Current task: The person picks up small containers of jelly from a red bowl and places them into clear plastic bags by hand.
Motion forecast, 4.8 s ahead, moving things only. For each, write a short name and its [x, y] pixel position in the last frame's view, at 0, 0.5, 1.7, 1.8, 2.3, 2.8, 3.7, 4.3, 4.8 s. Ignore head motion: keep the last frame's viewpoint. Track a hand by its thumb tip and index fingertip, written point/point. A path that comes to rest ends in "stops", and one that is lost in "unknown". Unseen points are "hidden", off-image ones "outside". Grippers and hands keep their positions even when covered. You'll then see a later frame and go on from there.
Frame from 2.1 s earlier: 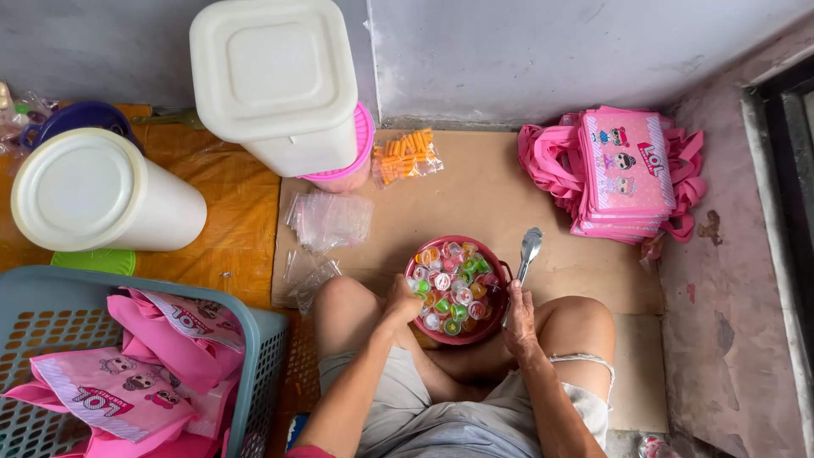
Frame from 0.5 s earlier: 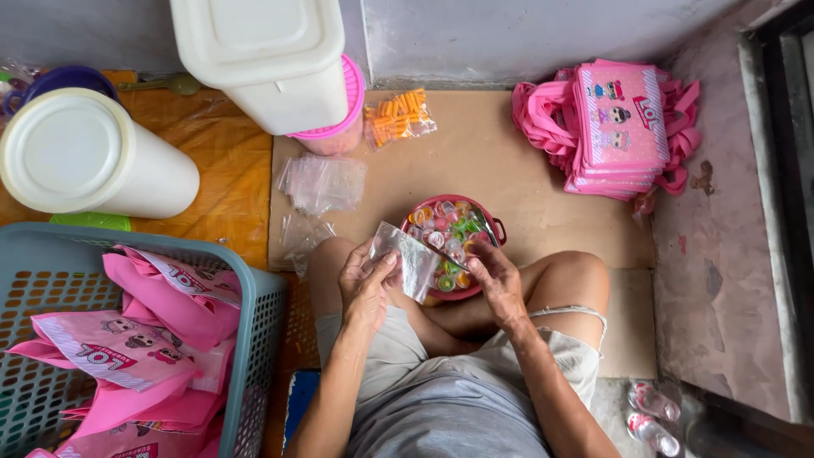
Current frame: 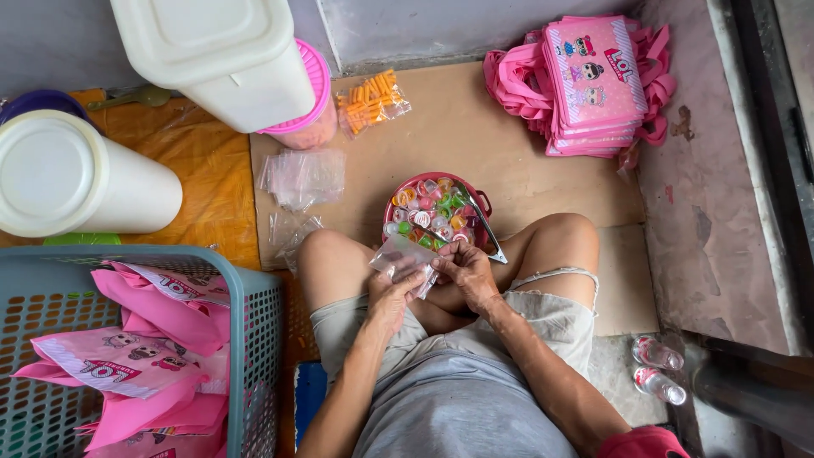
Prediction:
metal tongs: [485, 226] [478, 221] [514, 207] [515, 207] [515, 215] stops
small clear plastic bag: [404, 263] [399, 260] [399, 254] [401, 251] [410, 252] [397, 253] [399, 247] stops
white jelly cup: hidden hidden hidden hidden hidden hidden [424, 243] [398, 241] [388, 245]
white jelly cup: hidden hidden hidden hidden hidden hidden hidden [452, 213] [442, 229]
left hand: [424, 272]/[411, 260] [408, 253]/[398, 256] [409, 249]/[403, 252] [411, 247]/[402, 250] [437, 254]/[420, 241] [393, 240]/[402, 234] [418, 239]/[406, 235] stops
right hand: [431, 261]/[439, 254] [463, 258]/[476, 235] [493, 241]/[516, 210] [485, 234]/[505, 209] [427, 258]/[426, 267] [447, 248]/[442, 243] [429, 241]/[430, 244] [438, 225]/[434, 217] [438, 236]/[444, 224]

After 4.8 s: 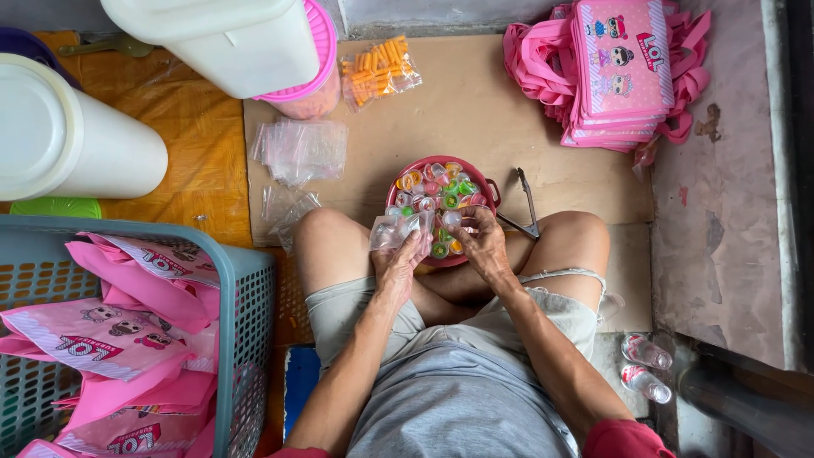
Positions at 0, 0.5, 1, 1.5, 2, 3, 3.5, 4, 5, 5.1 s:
white jelly cup: [452, 220] [431, 236] [411, 229] [405, 232] [400, 232] [397, 229] [400, 227] [397, 227] hidden hidden
green jelly cup: hidden hidden hidden hidden hidden [458, 233] [433, 230] [425, 233] [407, 225] [406, 226]
left hand: [420, 231]/[406, 223] [431, 234]/[410, 219] [433, 237]/[420, 220] [419, 235]/[396, 220] [415, 232]/[401, 222] [429, 228]/[411, 220] [436, 234]/[413, 216] [427, 231]/[406, 216] [400, 223]/[397, 221] [396, 223]/[396, 221]
right hand: [446, 227]/[454, 215] [432, 243]/[435, 226] [437, 244]/[435, 236] [442, 256]/[427, 247] [441, 257]/[419, 252] [452, 245]/[462, 250] [438, 243]/[444, 238] [437, 246]/[435, 243] [449, 235]/[447, 229] [448, 243]/[443, 228]

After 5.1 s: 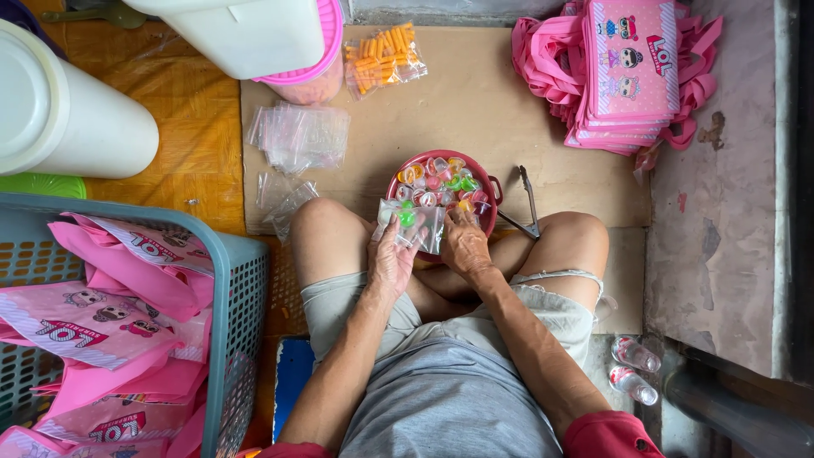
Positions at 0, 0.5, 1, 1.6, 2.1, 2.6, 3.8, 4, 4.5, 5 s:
small clear plastic bag: [410, 225] [410, 224] [409, 224] [409, 224] [415, 227] [435, 234] [434, 244] stops
green jelly cup: [407, 218] [407, 215] [407, 219] [405, 219] [411, 218] [429, 227] [429, 249] stops
green jelly cup: hidden [458, 228] [451, 228] [424, 231] [418, 234] [441, 238] [442, 246] [442, 247] stops
left hand: [397, 214]/[397, 212] [405, 215]/[399, 209] [426, 229]/[408, 215] [419, 222]/[405, 213] [412, 223]/[414, 219] [410, 221]/[413, 220] [428, 229]/[433, 230] [431, 229]/[435, 229] stops
right hand: [447, 237]/[443, 221] [448, 237]/[457, 224] [444, 240]/[455, 225] [432, 236]/[436, 226] [435, 222]/[428, 233] [447, 226]/[445, 226] [453, 223]/[466, 215] [451, 224]/[465, 217] [448, 224]/[464, 216] [446, 228]/[463, 218]

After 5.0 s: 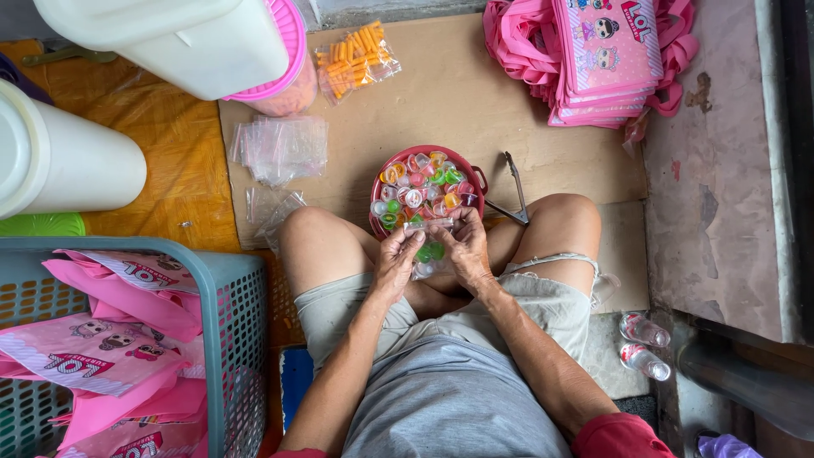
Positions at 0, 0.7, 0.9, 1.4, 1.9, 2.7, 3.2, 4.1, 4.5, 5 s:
small clear plastic bag: [429, 248] [428, 246] [430, 244] [428, 244] [435, 251] [599, 158] stops
small clear plastic bag: hidden hidden hidden hidden hidden hidden [277, 156] [262, 166] [402, 243] [401, 242]
left hand: [423, 232]/[428, 231] [417, 240]/[417, 238] [412, 239]/[413, 237] [408, 228]/[411, 231] [425, 226]/[432, 229] [377, 216]/[372, 207] [316, 168]/[309, 152] [267, 155]/[252, 152] [396, 228]/[364, 199] [418, 243]/[410, 240]
right hand: [434, 227]/[450, 215] [432, 232]/[448, 219] [438, 227]/[455, 217] [443, 222]/[459, 215] [440, 251]/[449, 243] [414, 224]/[415, 211] [433, 277]/[435, 263] [439, 258]/[441, 247] [422, 245]/[427, 227] [445, 233]/[445, 233]

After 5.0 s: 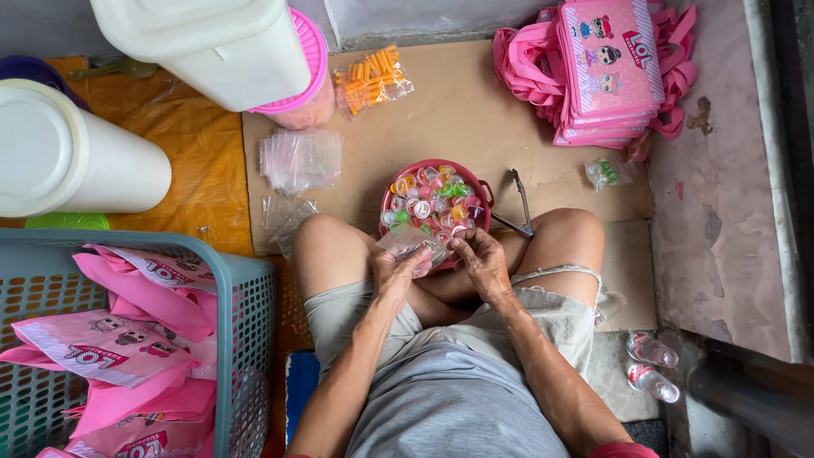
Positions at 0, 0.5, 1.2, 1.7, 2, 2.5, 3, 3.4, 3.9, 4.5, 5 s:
small clear plastic bag: [412, 248] [408, 250] [388, 243] [396, 241] [402, 234] [404, 237] [403, 237] [400, 237] [407, 237] [409, 236] [413, 240]
green jelly cup: hidden hidden hidden [428, 246] [421, 239] [412, 232] [409, 232] [406, 231] [412, 230] [410, 229] [404, 227]
green jelly cup: hidden hidden hidden hidden hidden hidden hidden [441, 254] [433, 236] [421, 241] [405, 238]
left hand: [428, 249]/[421, 246] [432, 251]/[423, 245] [396, 224]/[397, 232] [413, 229]/[397, 224] [432, 245]/[413, 229] [412, 233]/[403, 222] [405, 230]/[402, 221] [403, 230]/[397, 219] [410, 232]/[404, 225] [406, 230]/[392, 216] [422, 237]/[407, 221]
right hand: [455, 239]/[455, 239] [420, 267]/[434, 234] [426, 241]/[423, 227] [423, 255]/[424, 240] [424, 249]/[430, 244] [440, 238]/[435, 234] [435, 257]/[442, 249] [444, 259]/[442, 251] [441, 243]/[443, 232] [431, 247]/[425, 237] [430, 248]/[426, 244]

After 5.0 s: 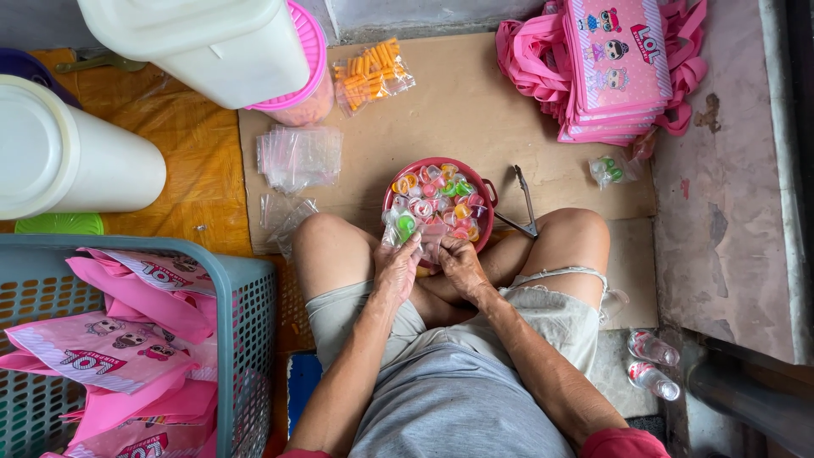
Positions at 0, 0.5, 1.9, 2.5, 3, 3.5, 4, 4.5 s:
orange jelly cup: hidden [462, 209] [441, 239] [431, 234] [415, 230] stops
right hand: [431, 245]/[427, 241] [460, 211]/[465, 202] [436, 252]/[447, 236] [437, 242]/[444, 232] [453, 227]/[446, 219] [452, 252]/[453, 247] [442, 254]/[447, 236] [448, 254]/[450, 236]

